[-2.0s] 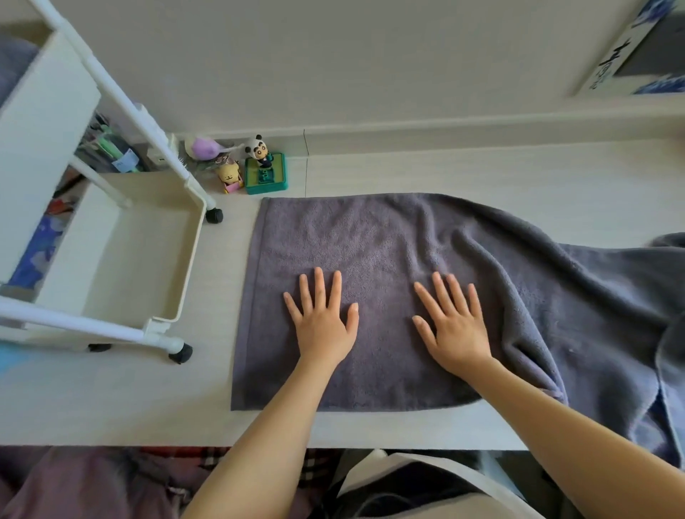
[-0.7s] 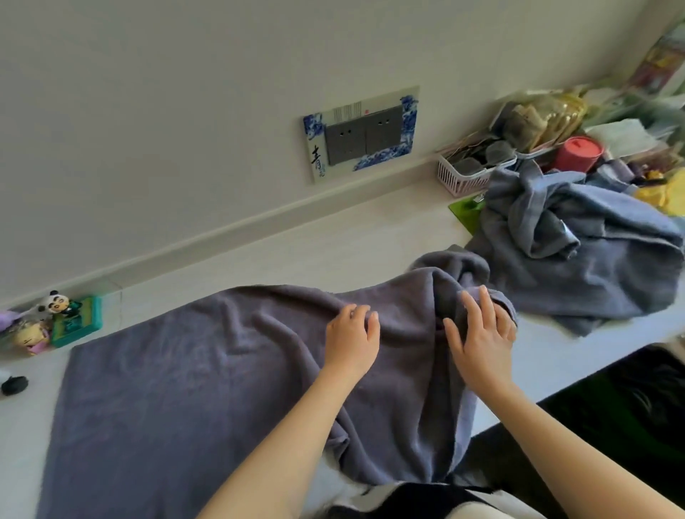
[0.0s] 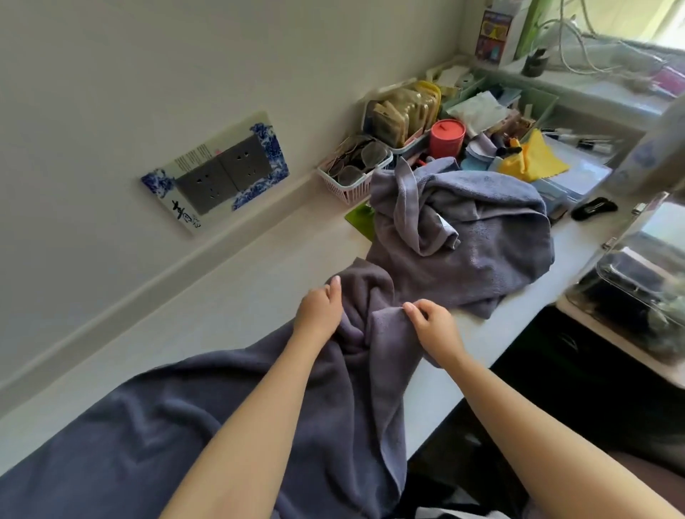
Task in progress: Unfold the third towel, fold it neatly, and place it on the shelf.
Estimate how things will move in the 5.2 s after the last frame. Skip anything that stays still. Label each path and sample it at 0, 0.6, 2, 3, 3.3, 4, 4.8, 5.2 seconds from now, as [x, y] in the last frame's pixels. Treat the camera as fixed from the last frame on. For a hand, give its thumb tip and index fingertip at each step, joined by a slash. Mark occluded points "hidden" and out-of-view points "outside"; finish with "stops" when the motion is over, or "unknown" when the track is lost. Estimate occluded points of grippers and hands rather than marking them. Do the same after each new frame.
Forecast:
gray-purple towel: [241, 412] [231, 410] [421, 271] [135, 469] [93, 509] [149, 494] [144, 517] [156, 511]
left hand: [333, 277]/[335, 296] [322, 299]/[306, 315] [434, 69]/[422, 89] outside/[38, 226] outside outside outside outside
right hand: [406, 304]/[409, 321] [397, 322]/[414, 331] [544, 123]/[538, 161] outside/[36, 341] outside outside outside outside

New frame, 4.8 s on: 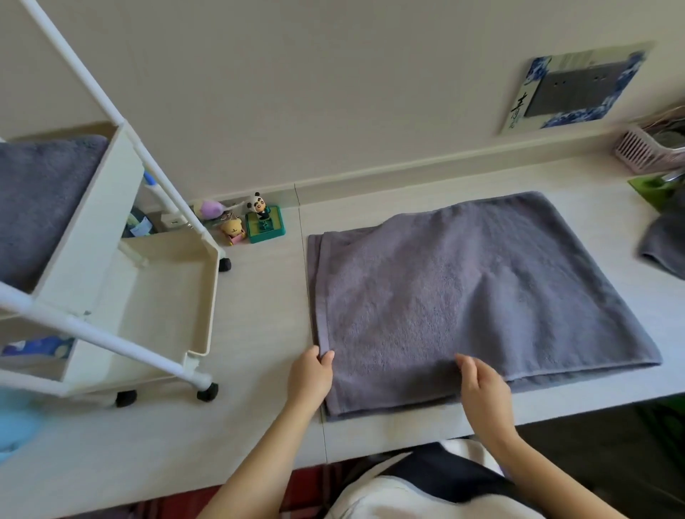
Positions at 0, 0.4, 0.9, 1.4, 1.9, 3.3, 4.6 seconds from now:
gray-purple towel: [466, 300] [465, 304] [461, 300] [461, 297] [452, 294] [448, 296] [453, 286]
left hand: [328, 348]/[320, 366] [328, 352]/[320, 355] [376, 375]/[368, 344] [374, 348]/[365, 329] [356, 290]/[350, 280] [368, 254]/[360, 234] [448, 233]/[432, 217]
right hand: [467, 359]/[452, 357] [461, 369]/[452, 373] [431, 361]/[437, 346] [420, 333]/[431, 323] [399, 296]/[409, 283] [435, 256]/[441, 240] [505, 207]/[503, 196]

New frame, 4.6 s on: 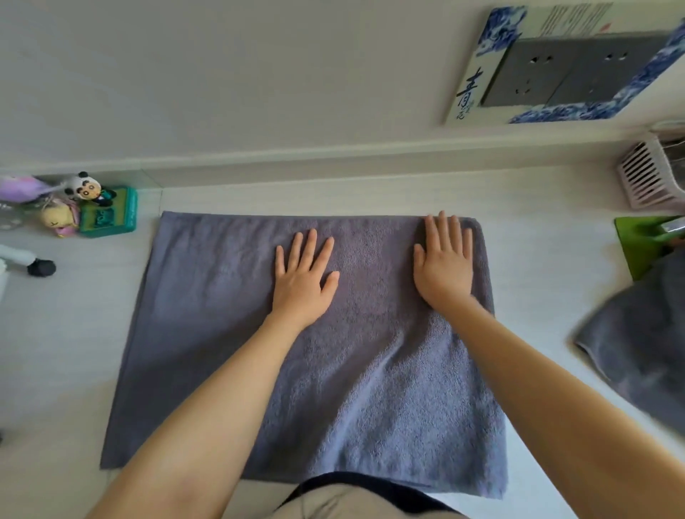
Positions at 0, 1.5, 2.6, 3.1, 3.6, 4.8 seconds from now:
gray-purple towel: [321, 342] [295, 356] [345, 351] [337, 372] [343, 372] [386, 391]
left hand: [333, 270]/[326, 238] [283, 413]/[289, 370] [258, 408]/[276, 377] [236, 469]/[263, 442] [259, 469]/[278, 433] [338, 364]/[318, 352]
right hand: [420, 244]/[431, 219] [406, 461]/[439, 423] [369, 413]/[380, 374] [255, 498]/[274, 461] [290, 473]/[294, 474] [412, 404]/[430, 403]

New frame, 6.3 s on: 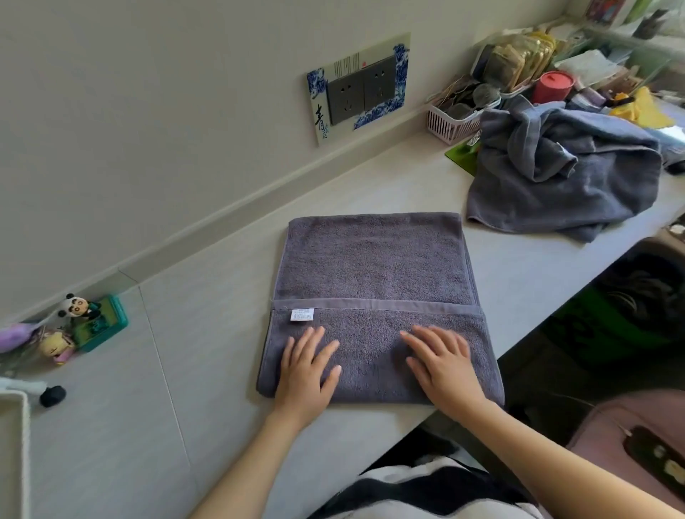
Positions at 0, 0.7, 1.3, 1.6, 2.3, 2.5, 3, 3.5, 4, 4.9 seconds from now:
gray-purple towel: [378, 308] [377, 309] [384, 328] [384, 306] [383, 303] [379, 301] [382, 300] [383, 314] [406, 308] [436, 291]
left hand: [338, 366]/[335, 344] [352, 389]/[354, 367] [362, 344]/[353, 343] [353, 259]/[340, 270] [347, 264]/[335, 256] [361, 287]/[352, 266] [317, 293]/[283, 278] [314, 310]/[308, 314] [367, 272]/[327, 265] [442, 261]/[438, 248]
right hand: [408, 349]/[405, 336] [384, 376]/[392, 369] [401, 333]/[406, 338] [374, 245]/[385, 259] [388, 261]/[395, 248] [383, 281]/[379, 266] [407, 271]/[410, 250] [372, 307]/[367, 291] [462, 284]/[452, 284] [475, 257]/[463, 281]

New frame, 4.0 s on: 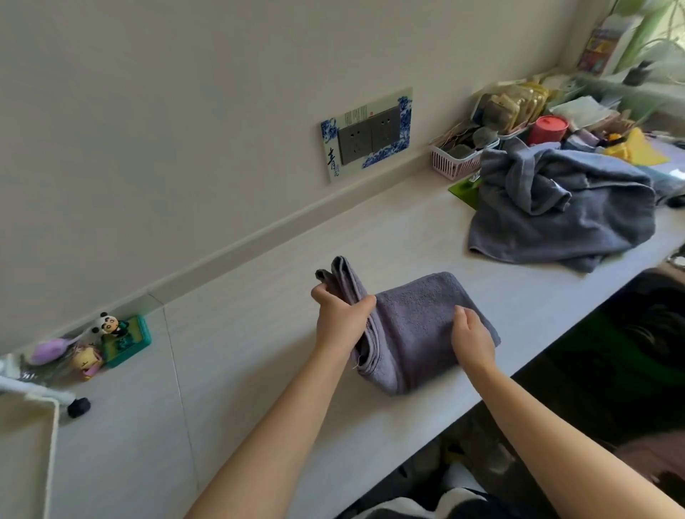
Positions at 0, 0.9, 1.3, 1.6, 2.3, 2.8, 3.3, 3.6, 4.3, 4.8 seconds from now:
gray-purple towel: [407, 330] [429, 322] [428, 321] [429, 325] [424, 328] [369, 353] [175, 415] [82, 428] outside outside
left hand: [369, 293]/[334, 287] [443, 287]/[439, 274] [420, 307]/[402, 288] [426, 315]/[404, 296] [405, 320]/[378, 326] [343, 350]/[345, 358] [119, 444]/[128, 446] [12, 475]/[33, 484] outside outside
right hand: [461, 308]/[453, 309] [474, 283]/[465, 306] [460, 315]/[460, 311] [468, 310]/[463, 280] [448, 312]/[456, 286] [385, 333]/[382, 330] [181, 398]/[186, 377] [88, 396]/[88, 378] [30, 407]/[33, 393] [30, 427]/[46, 406]

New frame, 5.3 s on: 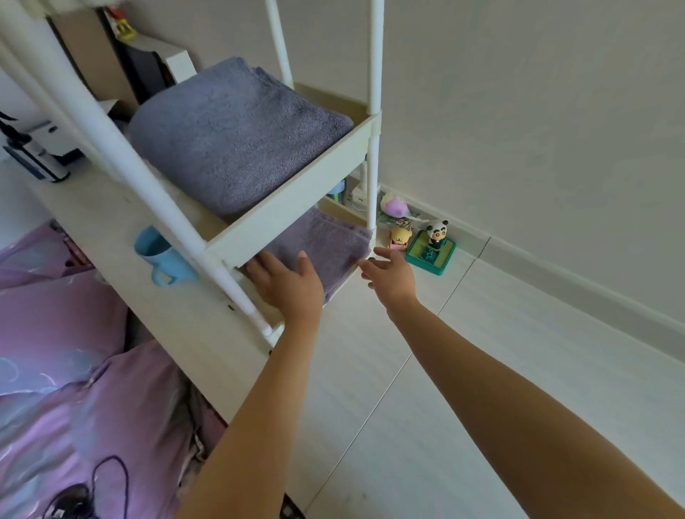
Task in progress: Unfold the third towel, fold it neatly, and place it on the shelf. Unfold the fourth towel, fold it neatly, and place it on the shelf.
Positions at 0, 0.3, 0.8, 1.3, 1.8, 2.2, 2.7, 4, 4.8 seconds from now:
gray-purple towel: [316, 251] [299, 256] stops
gray-purple towel: outside outside outside outside outside outside outside [613, 495] [590, 514]
left hand: [299, 249]/[256, 250] [393, 263]/[394, 266] outside outside outside outside unknown
right hand: [360, 259]/[373, 251] [440, 281]/[443, 276] outside unknown

